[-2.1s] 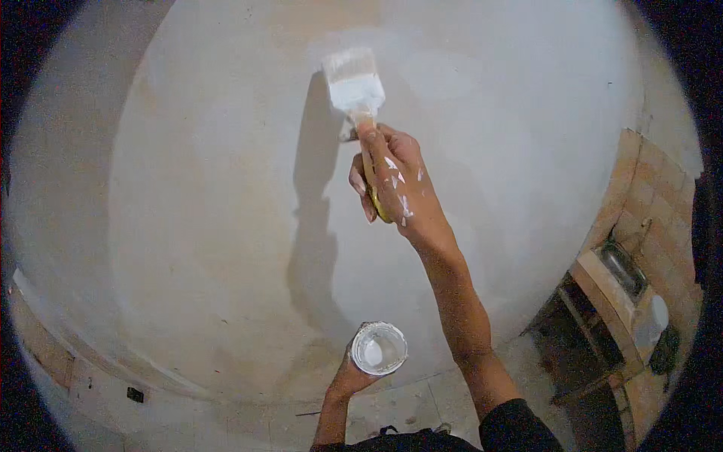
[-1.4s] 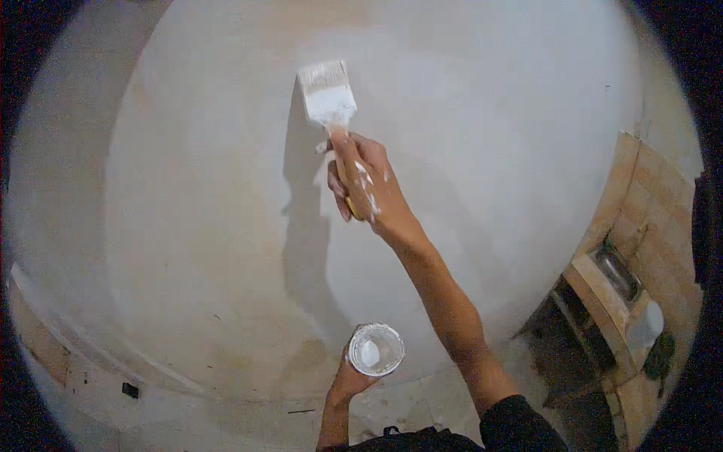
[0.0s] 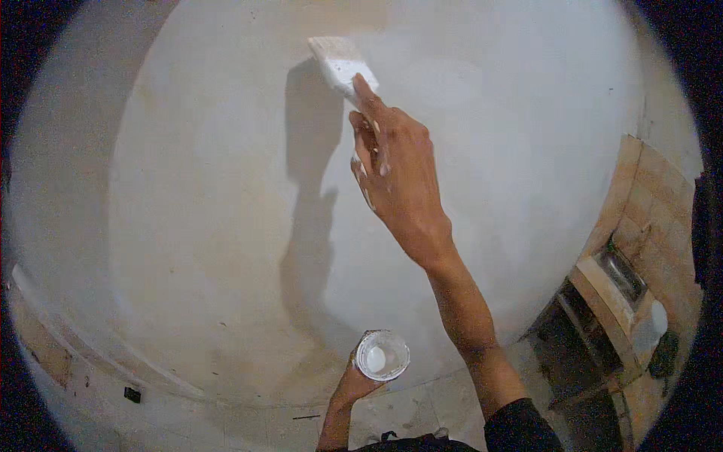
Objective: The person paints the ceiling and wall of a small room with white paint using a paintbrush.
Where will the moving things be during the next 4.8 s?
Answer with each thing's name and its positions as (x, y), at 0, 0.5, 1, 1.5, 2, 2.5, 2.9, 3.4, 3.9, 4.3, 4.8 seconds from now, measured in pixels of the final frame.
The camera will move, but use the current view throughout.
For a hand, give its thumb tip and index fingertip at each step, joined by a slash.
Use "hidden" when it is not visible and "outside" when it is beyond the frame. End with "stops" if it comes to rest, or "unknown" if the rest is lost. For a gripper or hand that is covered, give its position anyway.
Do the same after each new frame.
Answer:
paintbrush with yellow-tipped wooden handle: (351, 76) (313, 88) (263, 124) (314, 95) (317, 100) (296, 119) (312, 130) (331, 126) (352, 88) (320, 152) (325, 91)
right hand: (355, 135)/(356, 88) (325, 145)/(329, 101) (296, 150)/(293, 116) (322, 141)/(321, 106) (329, 167)/(328, 122) (312, 165)/(303, 126) (337, 173)/(336, 154) (363, 160)/(367, 149) (373, 155)/(363, 131) (347, 188)/(340, 168) (354, 134)/(343, 102)

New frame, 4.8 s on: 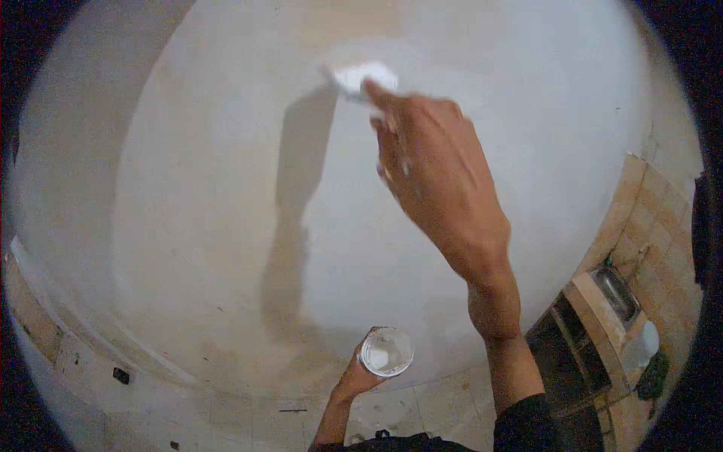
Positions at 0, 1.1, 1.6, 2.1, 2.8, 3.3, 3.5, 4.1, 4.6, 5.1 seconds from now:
paintbrush with yellow-tipped wooden handle: (366, 80) (426, 232) (431, 311) (430, 334) (432, 332) (419, 349) (419, 346) (427, 342) (418, 367) (408, 371)
small cup of white paint: (386, 353) (382, 358) (388, 347) (379, 372) (371, 382) (369, 385) (369, 384) (368, 376) (368, 384) (372, 373)
left hand: (404, 370)/(392, 335) (398, 375)/(386, 342) (413, 354)/(392, 336) (403, 374)/(383, 362) (390, 391)/(368, 370) (394, 392)/(369, 373) (390, 395)/(367, 375) (388, 385)/(366, 363) (393, 392)/(370, 365) (389, 382)/(373, 357)
right hand: (390, 124)/(381, 93) (439, 273)/(441, 247) (441, 327)/(431, 337) (437, 355)/(435, 356) (447, 354)/(442, 354) (440, 368)/(435, 365) (439, 365)/(434, 361) (449, 360)/(447, 353) (451, 370)/(452, 363) (436, 372)/(441, 361)

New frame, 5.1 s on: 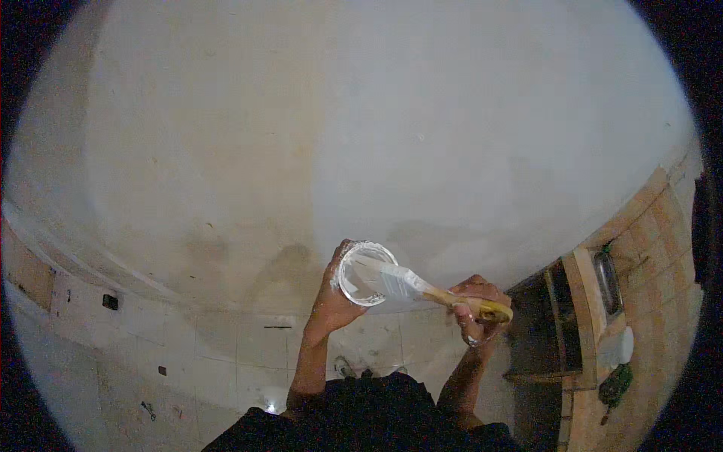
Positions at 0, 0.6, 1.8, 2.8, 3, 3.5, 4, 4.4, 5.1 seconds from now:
paintbrush with yellow-tipped wooden handle: (416, 286) (394, 263) (420, 244) (409, 251) (421, 238) (437, 213) (467, 92) (447, 44) outside
small cup of white paint: (366, 275) (361, 260) (368, 247) (364, 246) (361, 242) (352, 248) stops
left hand: (385, 292)/(372, 253) (381, 277)/(368, 238) (384, 262)/(362, 226) (365, 259)/(357, 220) (368, 254)/(360, 215) (374, 270)/(347, 228) (385, 264)/(361, 233) (381, 264)/(356, 227) (384, 267)/(357, 227)
right hand: (451, 300)/(460, 285) (401, 271)/(409, 259) (449, 271)/(452, 255) (444, 270)/(437, 267) (470, 254)/(458, 253) (474, 245)/(456, 236) (493, 156)/(508, 122) (480, 78)/(470, 36) (488, 34)/outside

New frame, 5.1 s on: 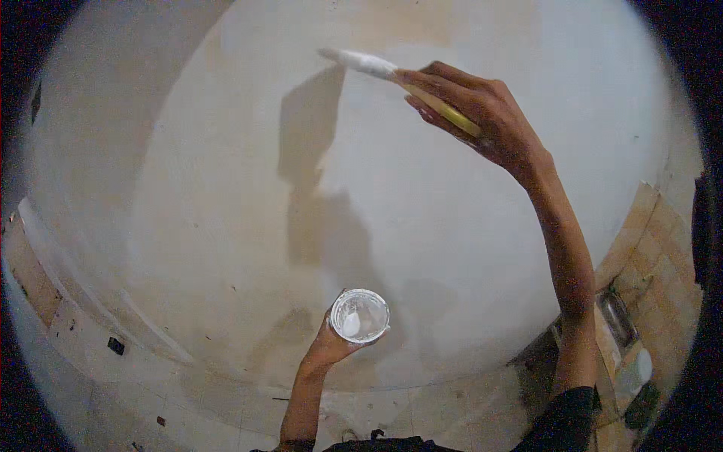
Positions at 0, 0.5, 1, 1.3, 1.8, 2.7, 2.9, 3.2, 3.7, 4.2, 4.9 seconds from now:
paintbrush with yellow-tipped wooden handle: (392, 73) (371, 105) (381, 110) (372, 111) (364, 55) (375, 46) (363, 58) (372, 63) (372, 101) (353, 48) (322, 54)
right hand: (420, 120)/(401, 92) (399, 126)/(378, 104) (409, 122)/(387, 102) (408, 117)/(385, 93) (391, 87)/(376, 69) (408, 76)/(392, 53) (401, 85)/(381, 65) (402, 96)/(387, 72) (405, 108)/(387, 88) (382, 88)/(373, 72) (350, 122)/(353, 111)

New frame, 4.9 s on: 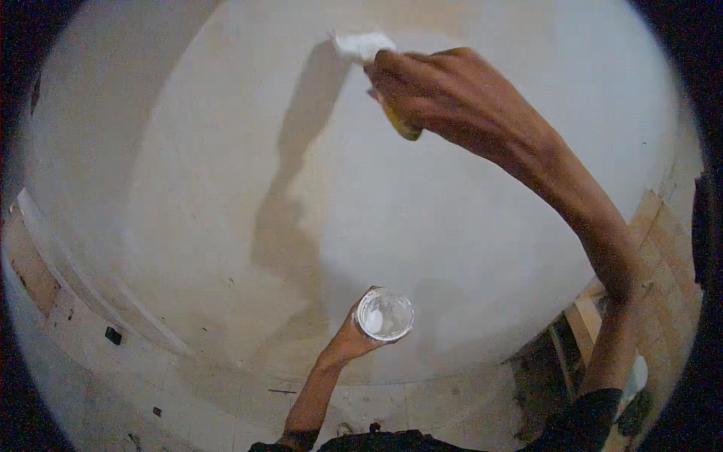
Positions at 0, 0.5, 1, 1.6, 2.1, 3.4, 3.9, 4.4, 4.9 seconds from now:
paintbrush with yellow-tipped wooden handle: (374, 51) (375, 172) (362, 171) (351, 160) (374, 57) (389, 80) (395, 168) (443, 291) (458, 283)
left hand: (403, 339)/(390, 295) (405, 339)/(390, 299) (408, 338)/(392, 301) (398, 340)/(383, 300) (409, 340)/(395, 299) (405, 339)/(389, 302) (413, 336)/(395, 304) (416, 332)/(393, 302) (422, 326)/(394, 283)
right hand: (396, 123)/(401, 112) (395, 198)/(393, 182) (393, 168)/(377, 153) (383, 172)/(379, 161) (394, 105)/(395, 99) (422, 112)/(403, 96) (424, 188)/(406, 168) (488, 279)/(471, 287) (505, 270)/(488, 277)

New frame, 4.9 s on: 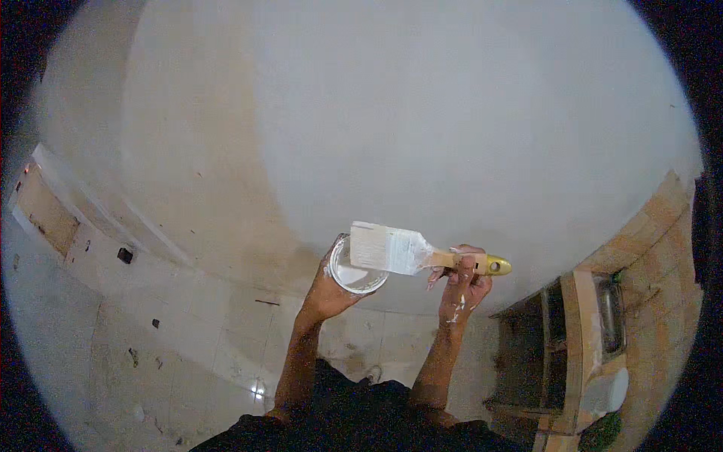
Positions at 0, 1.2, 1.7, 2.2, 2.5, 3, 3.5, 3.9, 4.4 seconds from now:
paintbrush with yellow-tipped wooden handle: (420, 254) (432, 256) (422, 251) (417, 249) (422, 248) (459, 244) (478, 230) (416, 221) (481, 197)
small cup of white paint: (357, 271) (382, 261) (375, 258) (376, 257) (377, 258) (378, 263) (377, 258) stops
left hand: (384, 287)/(363, 240) (404, 278)/(388, 236) (395, 274)/(376, 234) (397, 271)/(377, 232) (399, 272)/(380, 234) (405, 272)/(377, 235) (399, 276)/(370, 235) (391, 271)/(361, 236) (394, 271)/(368, 238)
right hand: (470, 253)/(455, 251) (449, 252)/(461, 243) (433, 253)/(442, 245) (429, 251)/(438, 244) (443, 251)/(451, 243) (513, 249)/(517, 236) (517, 251)/(534, 242) (465, 232)/(474, 232) (520, 217)/(506, 203)

